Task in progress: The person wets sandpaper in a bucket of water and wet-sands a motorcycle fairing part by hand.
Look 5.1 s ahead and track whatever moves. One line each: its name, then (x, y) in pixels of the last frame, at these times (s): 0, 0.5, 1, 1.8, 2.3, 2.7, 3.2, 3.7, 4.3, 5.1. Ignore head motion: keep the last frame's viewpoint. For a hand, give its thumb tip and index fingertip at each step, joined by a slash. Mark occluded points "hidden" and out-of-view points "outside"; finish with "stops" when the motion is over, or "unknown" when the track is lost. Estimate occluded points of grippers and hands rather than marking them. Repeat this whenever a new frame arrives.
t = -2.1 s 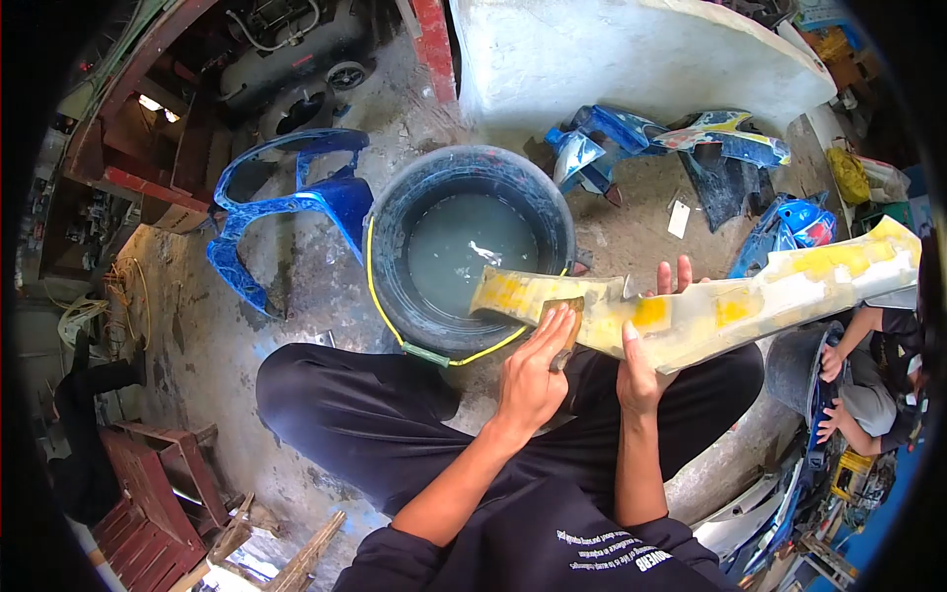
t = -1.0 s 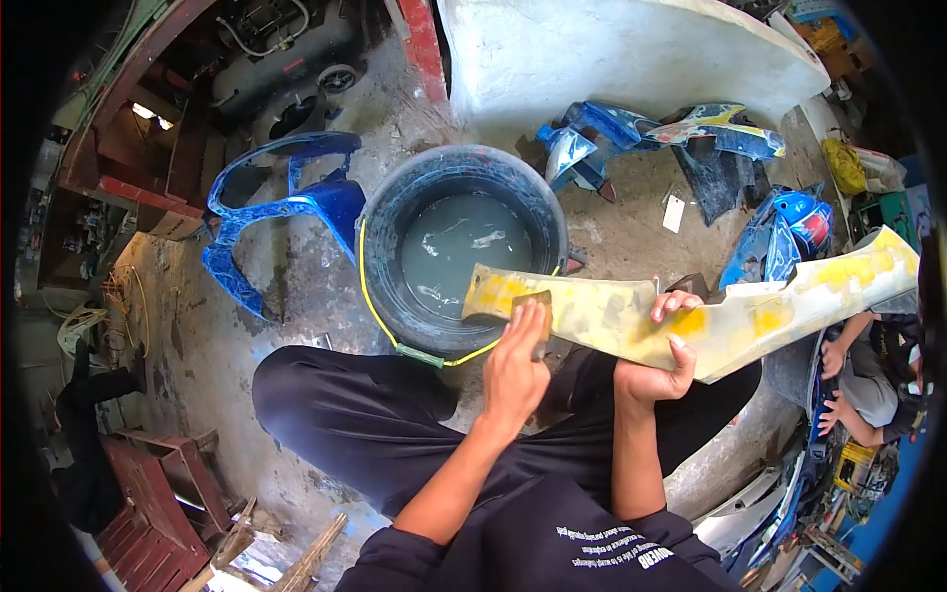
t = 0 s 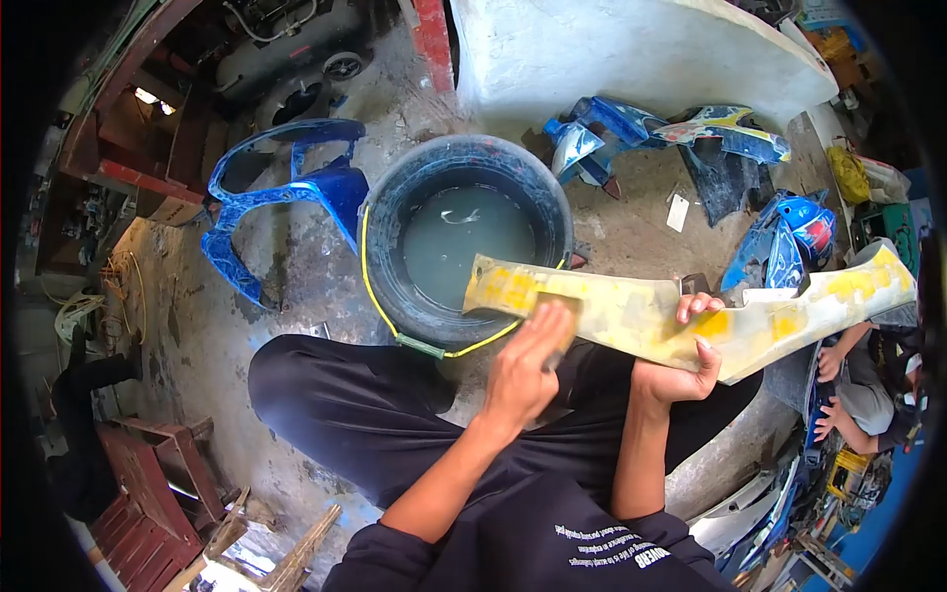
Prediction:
folded brown sandpaper: (556, 315) (551, 313) (536, 311) (518, 306) (505, 304) (539, 316) (534, 313) (518, 309) (531, 318) (531, 316)
left hand: (538, 358)/(565, 312) (535, 357)/(563, 309) (528, 352)/(547, 307) (505, 347)/(518, 295) (502, 341)/(513, 293) (526, 357)/(550, 316) (522, 353)/(545, 314) (507, 347)/(526, 306) (514, 360)/(541, 320) (508, 356)/(539, 319)
right hand: (702, 347)/(711, 305) (710, 352)/(719, 308) (715, 349)/(724, 307) (730, 356)/(737, 313) stops

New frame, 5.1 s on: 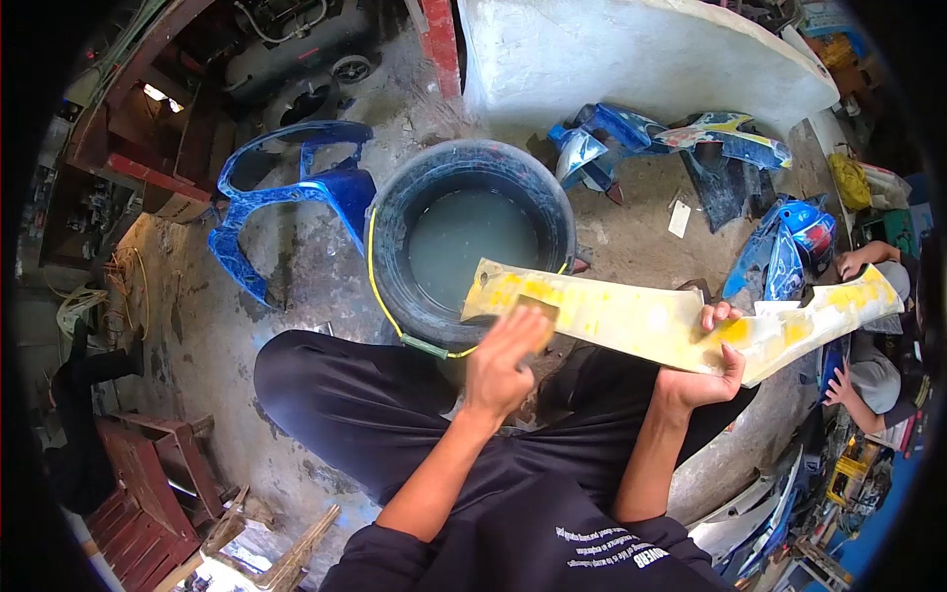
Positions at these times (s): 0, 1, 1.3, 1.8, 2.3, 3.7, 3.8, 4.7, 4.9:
folded brown sandpaper: (534, 315) (539, 317) (543, 318) (541, 315) (544, 312) (565, 303) (543, 290) (514, 273) (563, 301)
left hand: (511, 355)/(542, 318) (524, 363)/(553, 322) (522, 360)/(550, 322) (522, 360)/(549, 319) (527, 357)/(556, 314) (540, 348)/(572, 302) (524, 334)/(551, 284) (515, 323)/(537, 271) (532, 348)/(567, 299)
right hand: (724, 351)/(731, 313) (725, 350)/(732, 313) (724, 351)/(730, 313) (724, 352)/(731, 314) (721, 356)/(729, 317) (722, 369)/(729, 326) (724, 369)/(731, 326) (721, 374)/(729, 331) (722, 376)/(731, 334)

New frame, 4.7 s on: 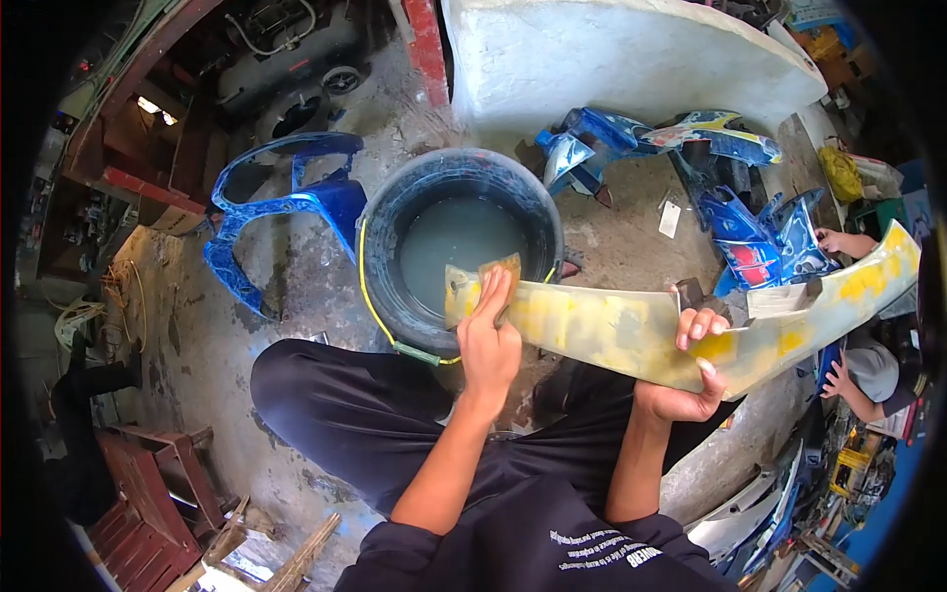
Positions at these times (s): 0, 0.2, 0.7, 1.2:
folded brown sandpaper: (500, 278) (548, 304) (521, 296) (512, 293)
left hand: (502, 328)/(522, 276) (520, 351)/(552, 303) (509, 346)/(532, 290) (501, 341)/(518, 284)

